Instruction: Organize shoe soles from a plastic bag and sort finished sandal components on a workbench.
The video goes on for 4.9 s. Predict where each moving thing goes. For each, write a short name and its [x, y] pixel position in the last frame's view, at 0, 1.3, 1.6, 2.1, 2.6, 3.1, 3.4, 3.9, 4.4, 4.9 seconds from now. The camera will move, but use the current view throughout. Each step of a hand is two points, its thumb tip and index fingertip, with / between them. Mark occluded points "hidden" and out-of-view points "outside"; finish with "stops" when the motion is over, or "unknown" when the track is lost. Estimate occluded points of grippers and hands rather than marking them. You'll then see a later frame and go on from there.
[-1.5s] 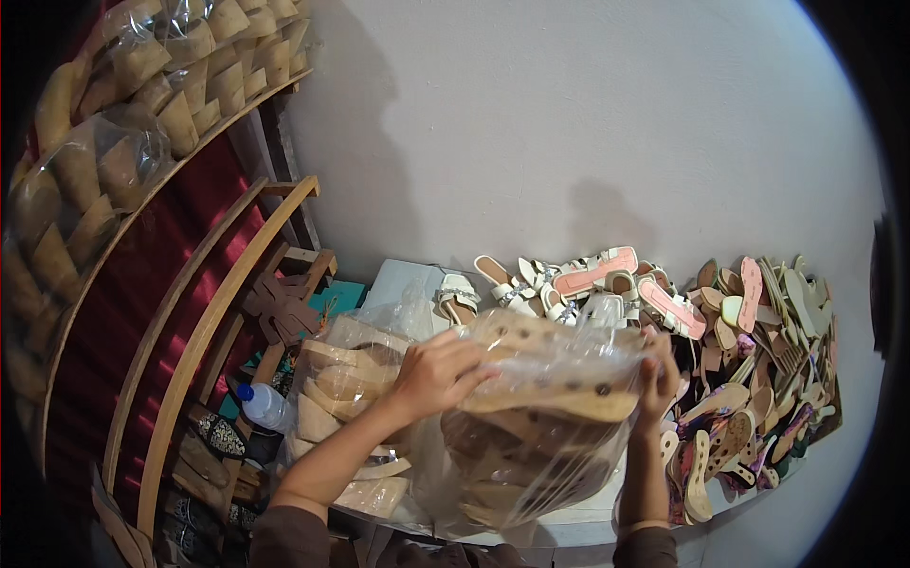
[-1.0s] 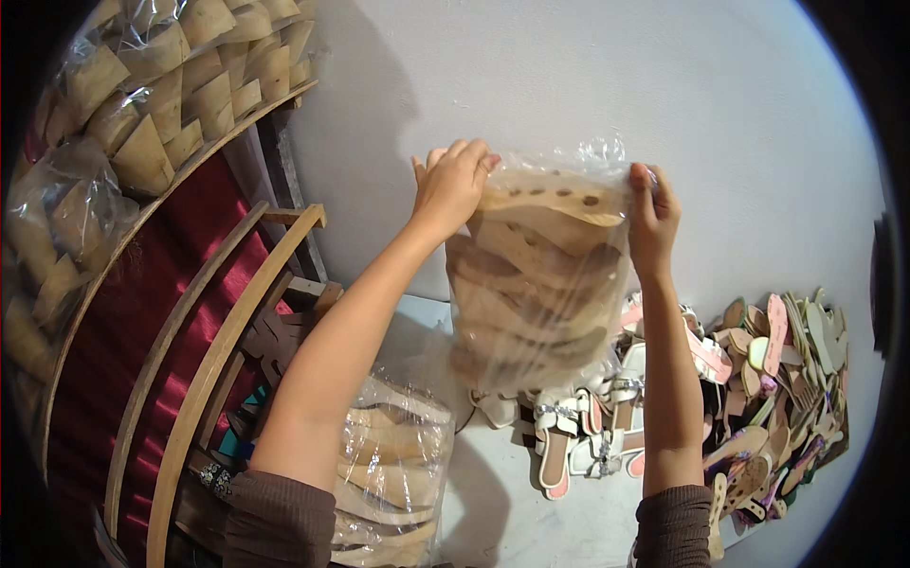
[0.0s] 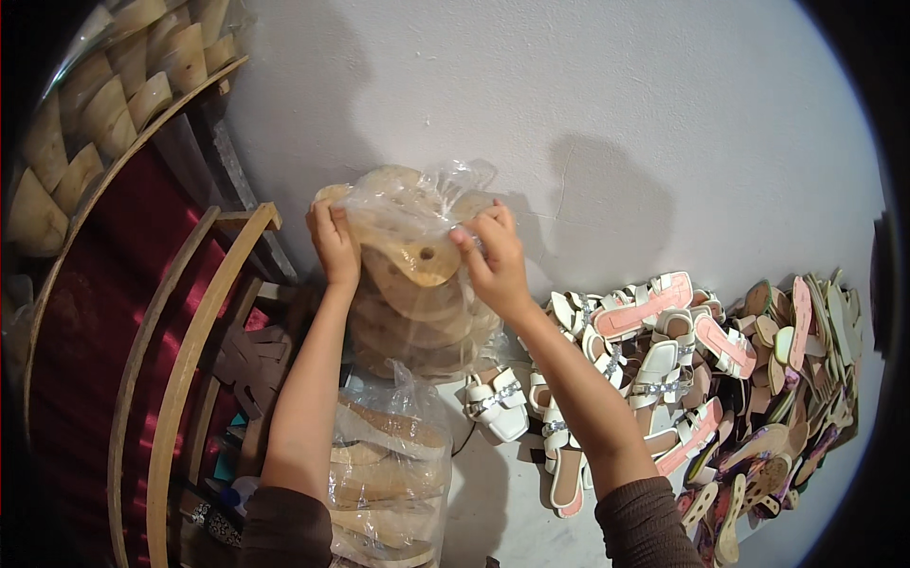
clear bag of wooden soles with holes: [415, 277] [414, 286] [416, 295] [415, 295] [399, 294] stops
nested pair of white jeweled sandals: [495, 400] [488, 420] [540, 454] [535, 467] stops
left hand: [336, 202]/[333, 201] [327, 238]/[328, 238] [330, 241]/[332, 242] [349, 230]/[347, 234] [353, 220]/[327, 200] [329, 239]/[316, 227] [307, 294]/[295, 270] [310, 331]/[313, 327] [336, 388]/[339, 390] [349, 379]/[355, 383]
right hand: [449, 233]/[464, 236] [483, 376]/[505, 367] [519, 421]/[539, 397] [483, 241]/[513, 185] [462, 225]/[461, 223] [511, 224]/[514, 212] [509, 317]/[529, 292] [471, 372]/[479, 355] [417, 402]/[417, 411] [441, 413]/[436, 422]

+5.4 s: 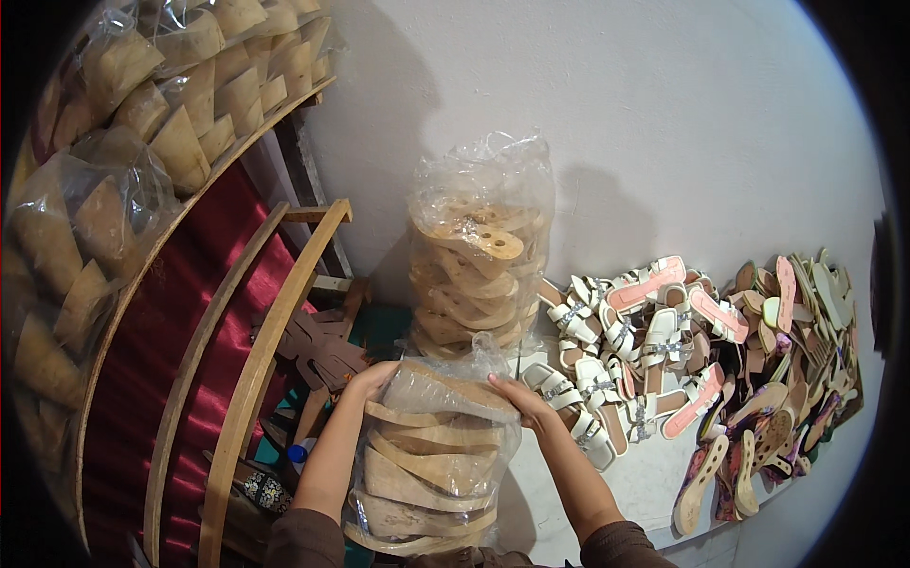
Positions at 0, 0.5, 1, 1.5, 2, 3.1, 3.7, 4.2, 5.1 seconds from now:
clear bag of wooden wedge soles: [431, 454] [443, 454] [463, 427] [465, 355] [466, 351] stops
left hand: [407, 362]/[417, 374] [432, 354]/[440, 364] [400, 293]/[411, 312] [366, 241]/[379, 262] [397, 241]/[395, 248] [367, 237]/[396, 237] [355, 236]/[370, 219] [387, 208]/[381, 194] [363, 198]/[374, 193]
right hand: [488, 377]/[481, 386] [519, 385]/[515, 396] [546, 341]/[538, 353] [540, 290]/[531, 297] [526, 271]/[530, 273] [543, 269]/[565, 227] [555, 254]/[556, 227] [540, 235]/[555, 197] [543, 221]/[541, 203]

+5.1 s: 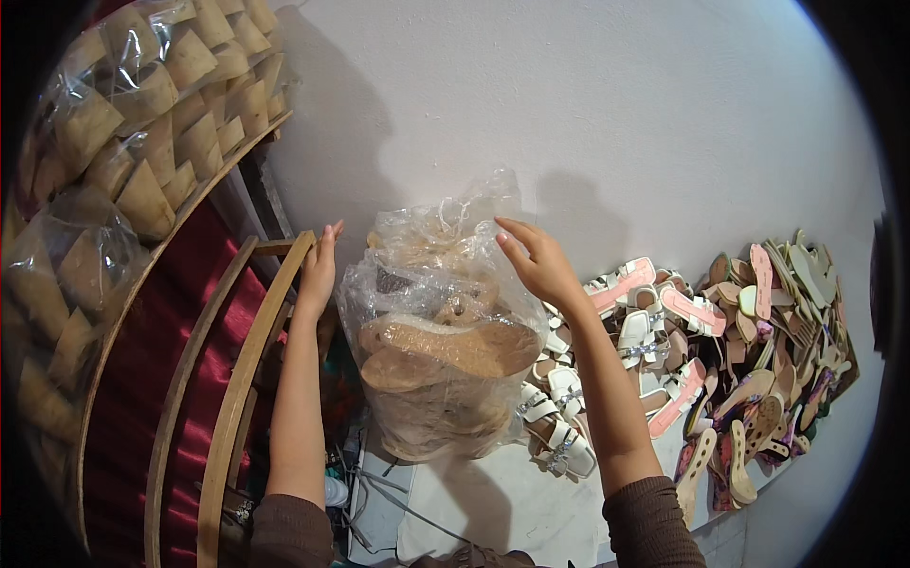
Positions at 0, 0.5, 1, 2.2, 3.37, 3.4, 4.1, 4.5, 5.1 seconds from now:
nested pair of white jeweled sandals: [555, 430] [555, 430] [547, 426] [581, 491] [547, 502] stops
left hand: [329, 230]/[341, 223] [348, 380]/[350, 350] [496, 475]/[500, 469] [531, 501]/[535, 478] [522, 528]/[523, 483] [522, 528]/[523, 483] [539, 523]/[544, 477] [528, 530]/[536, 479] [525, 522]/[513, 485]
right hand: [502, 240]/[501, 222] [581, 326]/[594, 295] [573, 447]/[578, 430] [608, 499]/[598, 489] [573, 520]/[565, 484] [572, 520]/[564, 485] [569, 519]/[557, 485] [571, 525]/[561, 481] [556, 502]/[559, 476]

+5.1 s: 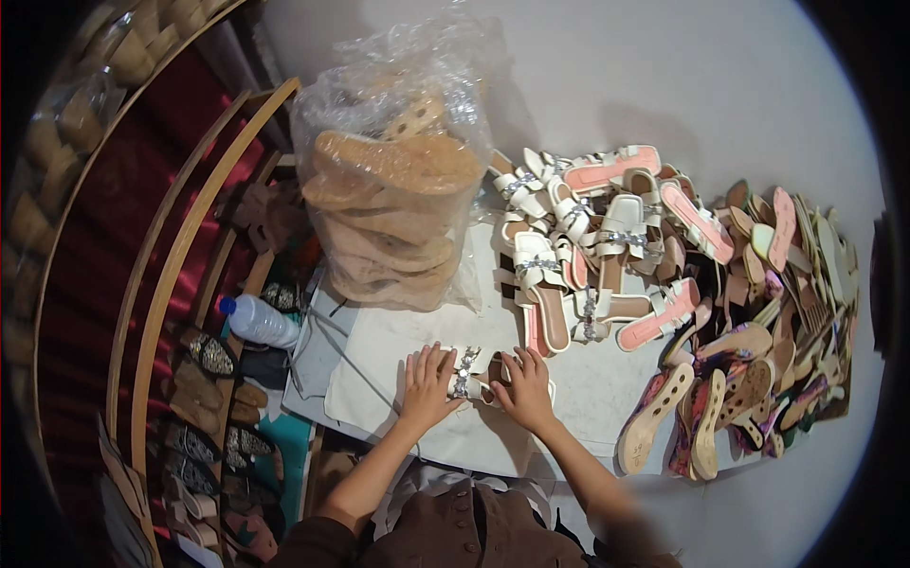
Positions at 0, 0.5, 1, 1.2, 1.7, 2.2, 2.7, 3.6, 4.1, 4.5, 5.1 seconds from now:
nested pair of white jeweled sandals: [483, 376] [479, 381] [481, 389] [479, 395] [477, 407] [475, 392] [481, 397] [489, 365] [483, 393] stops
white jeweled slide sandal: [542, 287] [542, 287] [542, 287] [542, 287] [542, 287] [542, 287] [542, 287] [537, 283] [542, 293] [513, 320] [506, 308]
gray cable: [363, 376] [363, 376] [357, 378] [357, 378] [294, 368] [310, 359] stops
left hand: [462, 401]/[456, 352] [408, 403]/[399, 376] [415, 437]/[423, 412] [414, 445]/[425, 429] [316, 405]/[321, 396] [430, 433]/[433, 408] [482, 409]/[463, 379] [505, 341]/[485, 311] [510, 330]/[498, 307] [489, 287]/[503, 290] [490, 290]/[497, 290]
right hand: [497, 385]/[506, 355] [484, 388]/[503, 362] [474, 408]/[503, 385] [470, 417]/[494, 394] [384, 448]/[384, 426] [495, 406]/[509, 387] [500, 406]/[519, 383] [529, 330]/[555, 300] [536, 351]/[554, 322] [552, 320]/[555, 307] [533, 225]/[527, 206]

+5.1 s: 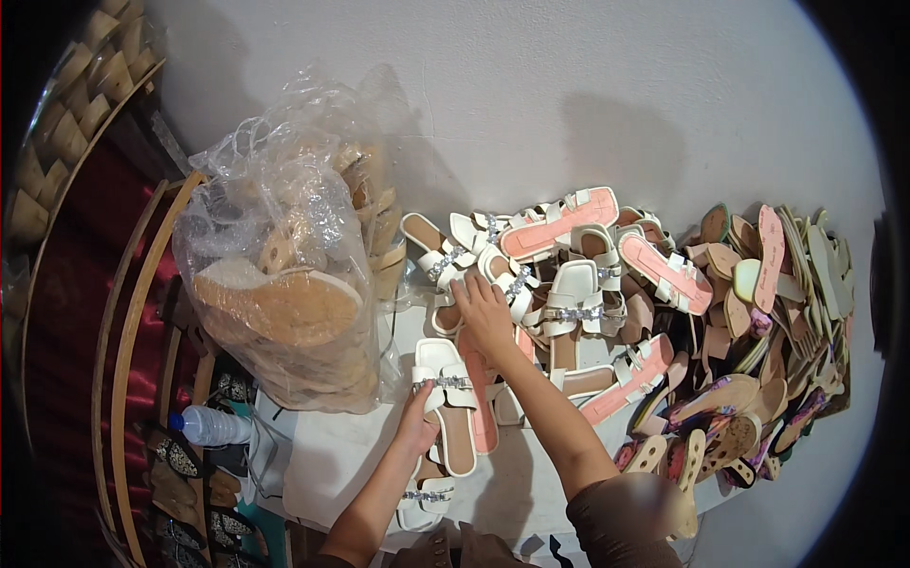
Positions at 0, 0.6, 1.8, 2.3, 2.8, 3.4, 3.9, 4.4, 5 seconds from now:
nested pair of white jeweled sandals: [425, 494] [425, 494] [425, 494] [425, 494] [426, 467] [429, 467] [389, 473] [301, 469] [286, 460]
white jeweled slide sandal: [446, 402] [445, 404] [453, 415] [474, 420] [498, 446] [471, 446] [445, 457] [377, 466] [349, 475]
white jeweled slide sandal: [439, 253] [500, 370] [471, 474] [475, 484] [490, 497] [466, 496] [446, 509] [372, 515] [339, 521]
left hand: [428, 382]/[439, 377] [408, 373]/[439, 367] [422, 393]/[459, 393] [441, 395]/[476, 399] [412, 451]/[401, 431] [436, 448]/[430, 440] [385, 458]/[382, 452] [298, 454]/[300, 449] [285, 446]/[288, 440]
right hand: [469, 305]/[461, 284] [545, 411]/[541, 393] [475, 503]/[464, 495] [487, 457]/[514, 422] [502, 472]/[503, 454] [480, 470]/[487, 451] [454, 485]/[463, 461] [389, 491]/[403, 468] [359, 497]/[373, 479]

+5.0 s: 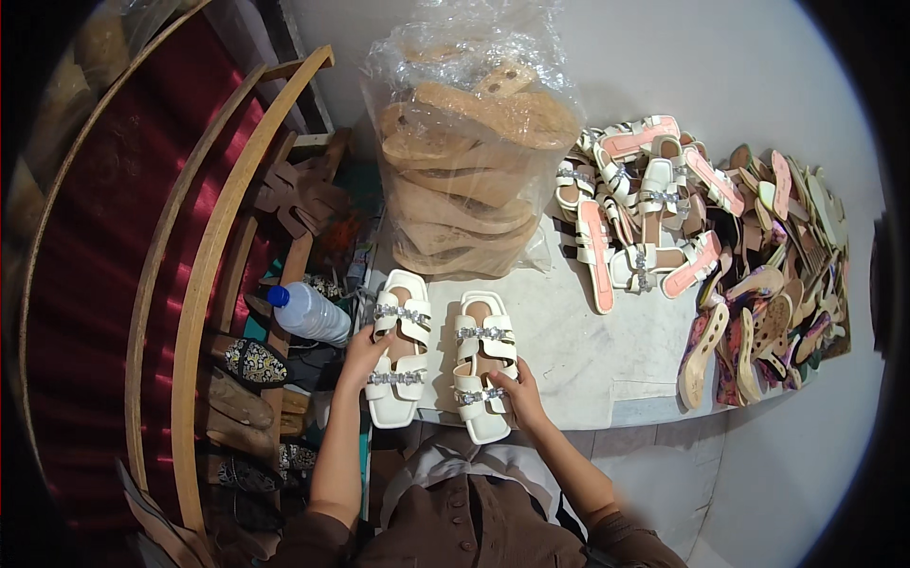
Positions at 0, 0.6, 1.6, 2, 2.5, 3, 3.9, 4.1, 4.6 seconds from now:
nested pair of white jeweled sandals: [400, 348] [452, 350] [469, 333] stops
white jeweled slide sandal: [485, 345] [513, 338] [554, 322] stops
white jeweled slide sandal: [482, 398] [508, 388] [553, 372] [553, 372] [553, 372] [553, 372] [553, 372] [553, 372] hidden
white sandal with pink sole: [593, 254] [593, 254] [593, 254] [593, 254] [593, 254] [593, 254] [619, 277] [632, 289] [659, 352]
nested pair of white jeweled sandals: [574, 180] [574, 180] [574, 180] [571, 171] [563, 180] [573, 176] [623, 166] [656, 177] [659, 268]
white sandal with pink sole: [638, 138] [638, 138] [638, 138] [638, 138] [638, 138] [638, 138] [671, 135] [677, 138] [685, 173]
white jeweled slide sandal: [613, 173] [613, 173] [613, 173] [605, 169] [649, 210] [635, 234] hidden hidden hidden
white jeweled slide sandal: [655, 199] [655, 199] [655, 199] [655, 199] [686, 223] [664, 219] hidden hidden hidden
left hand: [390, 337]/[389, 333] [447, 333]/[434, 316] [568, 256]/[563, 237] [566, 205]/[547, 192] [558, 201]/[529, 188] [571, 197]/[561, 195] [621, 216]/[595, 199] [650, 232]/[622, 212] [660, 276]/[653, 274]
right hand: [493, 372]/[498, 355] [523, 362]/[541, 345] [604, 254]/[605, 242] [601, 189]/[602, 159] [643, 234]/[632, 205] [600, 175]/[600, 160] [657, 168]/[663, 141] [690, 179]/[696, 158] [670, 220]/[666, 195]

